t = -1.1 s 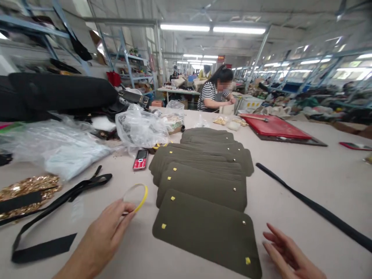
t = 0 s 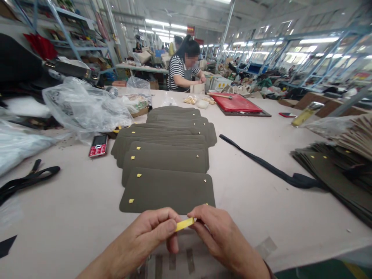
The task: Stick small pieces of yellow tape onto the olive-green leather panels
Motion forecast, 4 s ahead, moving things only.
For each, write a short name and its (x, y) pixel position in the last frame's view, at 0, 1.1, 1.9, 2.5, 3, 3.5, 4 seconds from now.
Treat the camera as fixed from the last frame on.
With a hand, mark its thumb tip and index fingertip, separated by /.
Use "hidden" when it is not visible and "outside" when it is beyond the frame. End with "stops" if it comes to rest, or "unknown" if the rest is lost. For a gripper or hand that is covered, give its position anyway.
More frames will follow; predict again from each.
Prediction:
yellow tape roll: (183, 225) (177, 198) (180, 183) (179, 183) (169, 170) (165, 171) (166, 179)
olive-green leather panel: (169, 191) (169, 191) (169, 191) (169, 191) (161, 193) (159, 203) (154, 213)
olive-green leather panel: (166, 161) (166, 161) (166, 161) (166, 161) (166, 161) (166, 161) (162, 174)
left hand: (178, 222)/(182, 236) (189, 208)/(196, 204) (188, 197)/(191, 196) (189, 198)/(191, 196) (179, 180)/(183, 179) (179, 185)/(179, 177) (179, 186)/(180, 183)
right hand: (194, 224)/(189, 227) (202, 207)/(198, 212) (205, 179)/(206, 183) (208, 179)/(208, 182) (204, 181)/(202, 183) (203, 181)/(202, 173) (165, 161)/(166, 147)

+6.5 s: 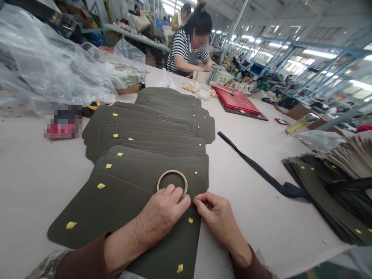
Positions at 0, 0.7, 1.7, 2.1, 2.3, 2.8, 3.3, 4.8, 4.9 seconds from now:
small yellow tape piece: (194, 201) hidden (191, 217) (191, 217) (191, 217) (191, 217) (191, 217) hidden hidden
small yellow tape piece: hidden hidden (188, 199) (189, 201) (192, 198) (197, 192) (193, 188) hidden hidden
left hand: (183, 202)/(184, 204) (181, 205)/(183, 206) (184, 204)/(193, 189) (184, 205)/(191, 194) (183, 206)/(191, 198) (188, 209)/(187, 214) (180, 205)/(183, 207) (183, 205)/(190, 192) (184, 205)/(189, 196)
right hand: (196, 201)/(194, 205) (198, 201)/(194, 202) (197, 208)/(189, 203) (198, 206)/(190, 202) (197, 206)/(189, 209) (197, 191)/(197, 195) (197, 187)/(194, 187) (194, 202)/(188, 205) (195, 202)/(189, 207)

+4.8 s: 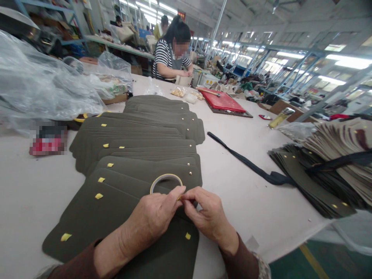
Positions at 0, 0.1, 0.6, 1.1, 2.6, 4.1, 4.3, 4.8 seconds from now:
olive-green leather panel: (134, 205) (134, 205) (134, 205) (134, 205) (126, 207) stops
small yellow tape piece: hidden hidden (194, 188) (189, 199) (187, 208) stops
small yellow tape piece: hidden hidden hidden hidden (182, 197) (189, 181) (187, 198) (187, 198)
left hand: (177, 204)/(183, 190) (178, 203)/(183, 194) (178, 199)/(181, 202) (174, 198)/(176, 202) (180, 202)/(187, 185) (174, 198)/(178, 200) (173, 204)/(179, 205) (176, 198)/(181, 198)
right hand: (188, 200)/(182, 203) (189, 200)/(184, 205) (193, 188)/(194, 192) (192, 199)/(192, 202) (196, 198)/(191, 193) (192, 179)/(193, 176) (196, 180)/(196, 183) (191, 186)/(188, 189)

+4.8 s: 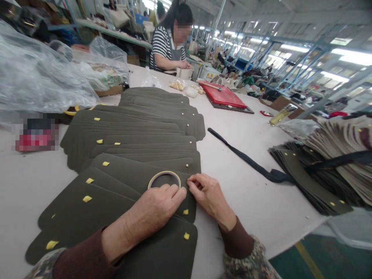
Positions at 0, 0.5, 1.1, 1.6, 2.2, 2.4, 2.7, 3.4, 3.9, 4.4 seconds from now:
yellow tape roll: (164, 186) (168, 186) (169, 184) (165, 179) (165, 179) (166, 178) (162, 172) (161, 176) stops
small yellow tape piece: hidden hidden hidden (200, 195) (179, 222) (179, 212) (181, 194) (196, 189) (190, 198) (190, 200)
left hand: (176, 197)/(181, 197) (180, 198)/(188, 184) (181, 194)/(180, 201) (178, 193)/(178, 198) (175, 193)/(178, 194) (176, 193)/(178, 194) (174, 186)/(176, 187) (175, 188)/(176, 191) (173, 191)/(175, 194) (172, 191)/(175, 194)
right hand: (191, 185)/(188, 187) (193, 195)/(186, 191) (192, 194)/(189, 196) (198, 201)/(199, 199) (189, 230)/(182, 225) (193, 211)/(190, 205) (191, 199)/(183, 197) (198, 191)/(197, 188) (192, 197)/(191, 200) (194, 196)/(194, 192)

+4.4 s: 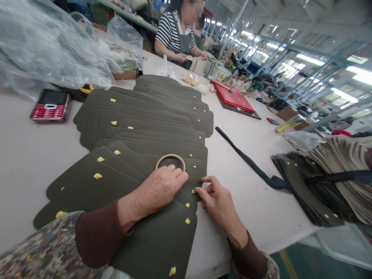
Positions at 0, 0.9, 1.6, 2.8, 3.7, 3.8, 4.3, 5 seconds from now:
yellow tape roll: (170, 167) (173, 163) (173, 163) (169, 160) (178, 174) (177, 175) (174, 172) (167, 169)
small yellow tape piece: hidden hidden hidden hidden hidden hidden (199, 182) (190, 183)
left hand: (178, 182)/(181, 185) (180, 179)/(182, 181) (180, 178)/(182, 178) (177, 173)/(181, 174) (186, 190)/(192, 189) (187, 189)/(189, 192) (185, 187)/(186, 192) (175, 183)/(178, 184)
right hand: (198, 189)/(199, 186) (199, 196)/(194, 195) (187, 239)/(182, 236) (203, 200)/(198, 197) (202, 190)/(194, 194) (202, 190)/(195, 194) (197, 180)/(197, 185) (195, 183)/(194, 179)

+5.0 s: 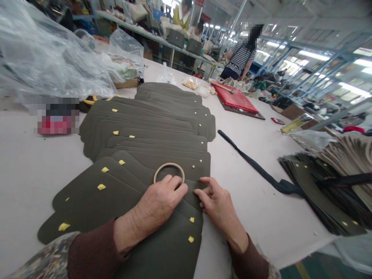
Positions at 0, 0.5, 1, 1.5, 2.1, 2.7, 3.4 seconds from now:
yellow tape roll: (169, 177) (166, 168) (176, 174) (174, 181) (177, 184) (170, 177) (170, 178)
small yellow tape piece: (194, 191) (195, 200) (196, 210) (196, 210) (196, 210) hidden hidden
small yellow tape piece: hidden hidden hidden hidden (199, 185) (191, 192) (190, 190)
left hand: (178, 191)/(181, 192) (177, 181)/(178, 182) (179, 190)/(184, 191) (182, 198)/(191, 185) (186, 196)/(187, 202) (180, 192)/(180, 195) (180, 192)/(180, 196)
right hand: (198, 191)/(198, 187) (197, 191)/(193, 194) (198, 203)/(195, 201) (194, 196)/(186, 198) (197, 186)/(197, 190) (195, 193)/(191, 199) (194, 192)/(191, 194)

